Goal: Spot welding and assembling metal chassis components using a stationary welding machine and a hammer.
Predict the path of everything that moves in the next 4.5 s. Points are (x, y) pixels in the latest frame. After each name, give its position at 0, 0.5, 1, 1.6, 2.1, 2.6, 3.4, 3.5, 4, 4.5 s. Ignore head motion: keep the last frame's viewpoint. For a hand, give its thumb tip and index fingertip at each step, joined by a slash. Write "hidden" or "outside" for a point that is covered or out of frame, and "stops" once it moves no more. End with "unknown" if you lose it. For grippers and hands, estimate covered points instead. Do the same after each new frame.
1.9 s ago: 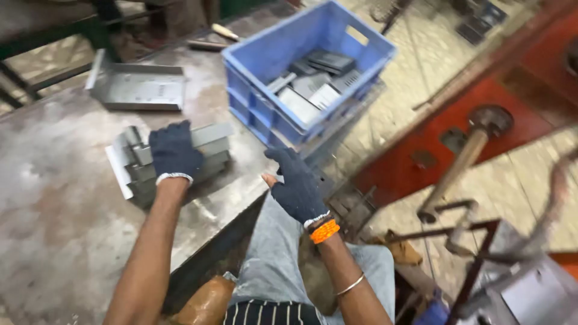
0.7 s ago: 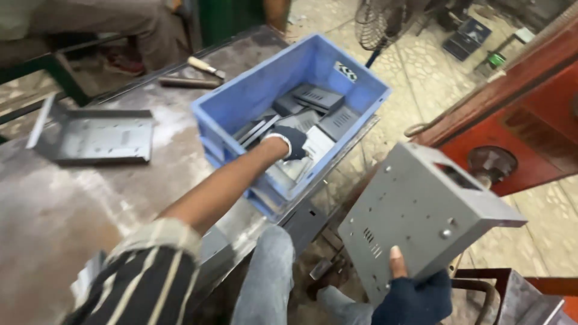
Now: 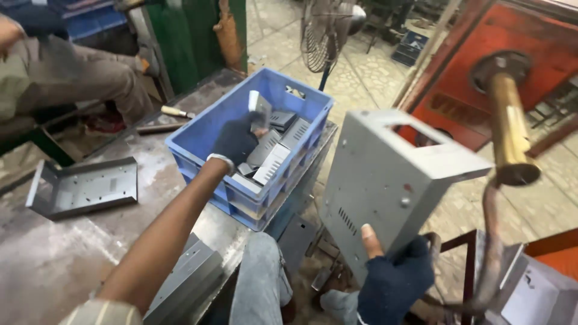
grey perforated metal chassis: (390, 191) outside (486, 320) (477, 324) (487, 302) (492, 270) (486, 279) (492, 290) (491, 302) (499, 295)
small louvered metal end panel: (259, 110) (333, 259) (372, 284) (386, 286) (406, 281) (418, 248) (404, 261) (411, 287) outside outside
left hand: (265, 132)/(260, 118) (345, 249)/(361, 243) (359, 269)/(367, 299) (387, 273)/(389, 290) outside/(407, 256) (432, 310)/(407, 221) (382, 244)/(393, 240) (405, 246)/(408, 226) (433, 281)/(450, 287) (429, 274)/(444, 285)
right hand: (368, 232)/(394, 236) outside outside outside outside (474, 291)/(479, 285) (479, 312)/(488, 300) outside/(494, 312) (505, 324)/(500, 313) (503, 318)/(506, 310)

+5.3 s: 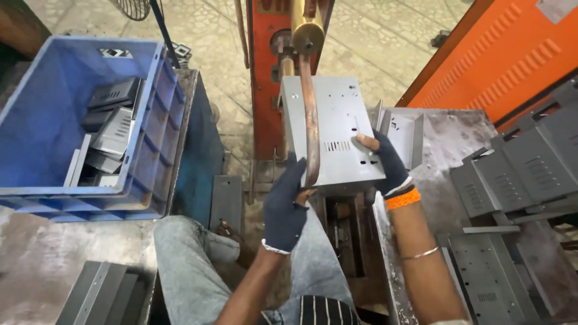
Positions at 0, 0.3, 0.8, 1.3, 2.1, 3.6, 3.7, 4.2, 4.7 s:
grey perforated metal chassis: (332, 131) (324, 134) (316, 143) (302, 139) (287, 133) (362, 173) (361, 174) (355, 164) (364, 183)
small louvered metal end panel: (341, 189) (339, 190) (319, 202) (295, 199) (274, 193) (294, 179) (292, 185) (293, 175) (298, 191)
left hand: (310, 182)/(303, 161) (309, 186)/(304, 169) (287, 199)/(272, 173) (262, 188)/(252, 167) (243, 183)/(239, 182) (305, 192)/(294, 144) (305, 198)/(295, 151) (306, 186)/(295, 151) (279, 168)/(296, 157)
right hand: (358, 136)/(356, 126) (350, 134)/(348, 122) (347, 148)/(347, 135) (336, 149)/(328, 139) (328, 149)/(326, 136) (327, 167)/(335, 175) (327, 173)/(334, 179) (330, 165)/(332, 167) (338, 180)/(343, 184)

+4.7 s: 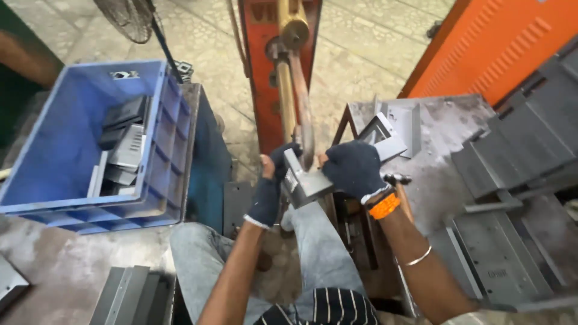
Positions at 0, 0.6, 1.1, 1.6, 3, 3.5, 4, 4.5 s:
grey perforated metal chassis: (352, 162) (349, 221) (349, 212) (354, 210) (244, 147) (244, 141) (249, 138) (250, 142)
small louvered metal end panel: (293, 176) (344, 201) (342, 183) (344, 176) (312, 163) (311, 162) (316, 154) (315, 160)
wooden-handled ball-peen hammer: (403, 199) (405, 201) (415, 221) (349, 285) (401, 204) stops
left hand: (272, 155)/(288, 145) (293, 205)/(295, 223) (296, 201)/(298, 207) (301, 200)/(302, 205) (274, 148)/(269, 152) (274, 150)/(271, 150) (280, 143)/(276, 144) (282, 145)/(277, 147)
right hand: (328, 162)/(334, 166) (387, 199)/(395, 192) (409, 220)/(408, 215) (324, 280)/(330, 269) (305, 167)/(311, 131) (298, 171)/(307, 137) (311, 156)/(313, 130) (326, 146)/(319, 140)

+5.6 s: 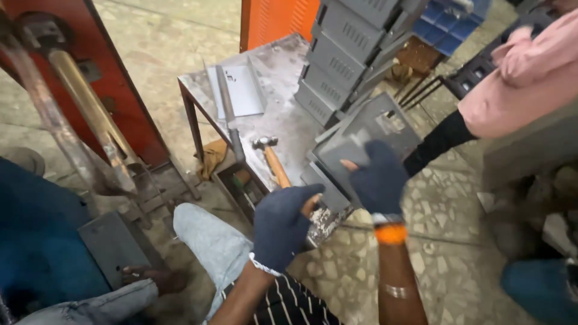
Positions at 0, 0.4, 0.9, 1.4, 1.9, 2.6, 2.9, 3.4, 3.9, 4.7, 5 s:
grey perforated metal chassis: (372, 144) (367, 148) (346, 162) stops
grey perforated metal chassis: outside outside outside outside outside outside outside (209, 62) (173, 151) (175, 150) (170, 141)
small louvered metal end panel: hidden hidden hidden hidden hidden outside outside (67, 286) (113, 219) (121, 201) (127, 201)
left hand: (315, 200)/(320, 190) (297, 196)/(305, 187) outside outside outside outside outside outside/(3, 247) (98, 235)/(130, 218) (94, 184)/(130, 186) (165, 207)/(107, 186)
right hand: (340, 159)/(365, 152) (325, 164)/(338, 157) (110, 291)/(109, 290) outside (16, 252)/(55, 222) (49, 240)/(79, 215) (10, 251)/(42, 219) (221, 92)/(213, 99) (181, 161)/(205, 147) (169, 178)/(185, 164) (174, 163)/(191, 139)

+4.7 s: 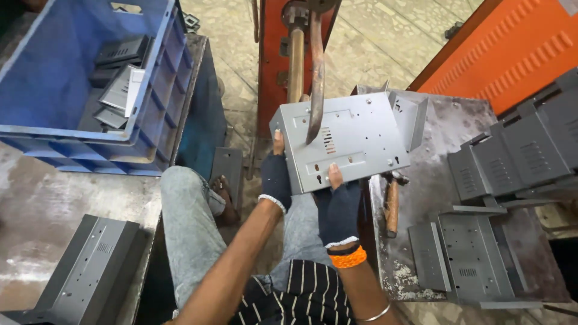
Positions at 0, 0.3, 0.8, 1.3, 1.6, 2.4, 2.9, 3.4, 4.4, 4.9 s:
grey perforated metal chassis: (343, 143) (349, 134) (346, 100) (344, 101) (343, 100) (342, 127) (355, 124) (352, 125) (333, 108) (318, 110)
small louvered metal end panel: (282, 152) (292, 155) (291, 118) (291, 117) (290, 115) (320, 172) (334, 174) (333, 176) (324, 167) (306, 167)
left hand: (282, 130)/(290, 144) (311, 178)/(282, 135) (314, 159)/(276, 102) (312, 157)/(277, 103) (311, 156)/(276, 101) (289, 136)/(296, 118) (303, 136)/(315, 130) (297, 145)/(308, 142) (301, 163)/(296, 148) (276, 152)/(272, 131)
right hand: (334, 161)/(343, 157) (346, 153)/(363, 143) (337, 130)/(345, 125) (340, 125)/(347, 121) (339, 134)/(347, 128) (367, 141)/(366, 137) (376, 139)/(378, 133) (373, 143)/(374, 135) (359, 118)/(362, 107) (349, 119)/(350, 109)

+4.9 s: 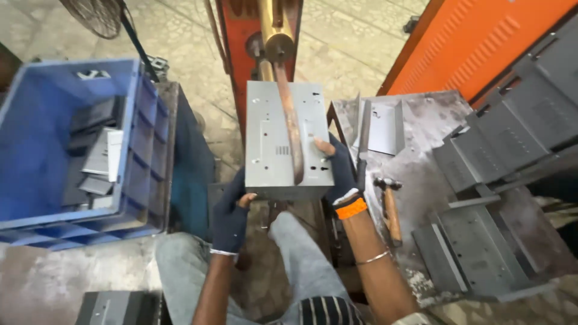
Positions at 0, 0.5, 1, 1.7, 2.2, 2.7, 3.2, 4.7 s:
wooden-handled ball-peen hammer: (390, 209) (390, 209) (390, 209) (390, 209) (390, 209) (390, 209) (390, 209) (386, 251)
grey perforated metal chassis: (287, 135) (271, 135) (307, 156) (336, 158) (342, 165) (332, 152) (334, 159) (329, 208)
small louvered metal end panel: (287, 193) (266, 191) (281, 189) (275, 171) (277, 177) (269, 162) (274, 175) (325, 188)
left hand: (254, 185)/(246, 166) (232, 180)/(228, 175) (269, 173)/(247, 162) (289, 180)/(268, 135) (289, 190)/(273, 145) (283, 169)/(270, 131) (241, 157)/(258, 146) (281, 197)/(281, 210)
right hand: (320, 138)/(319, 126) (303, 141)/(302, 129) (340, 162)/(344, 152) (304, 158)/(314, 168) (302, 160)/(318, 175) (295, 150)/(306, 158) (298, 155)/(308, 161) (390, 220)/(387, 222)

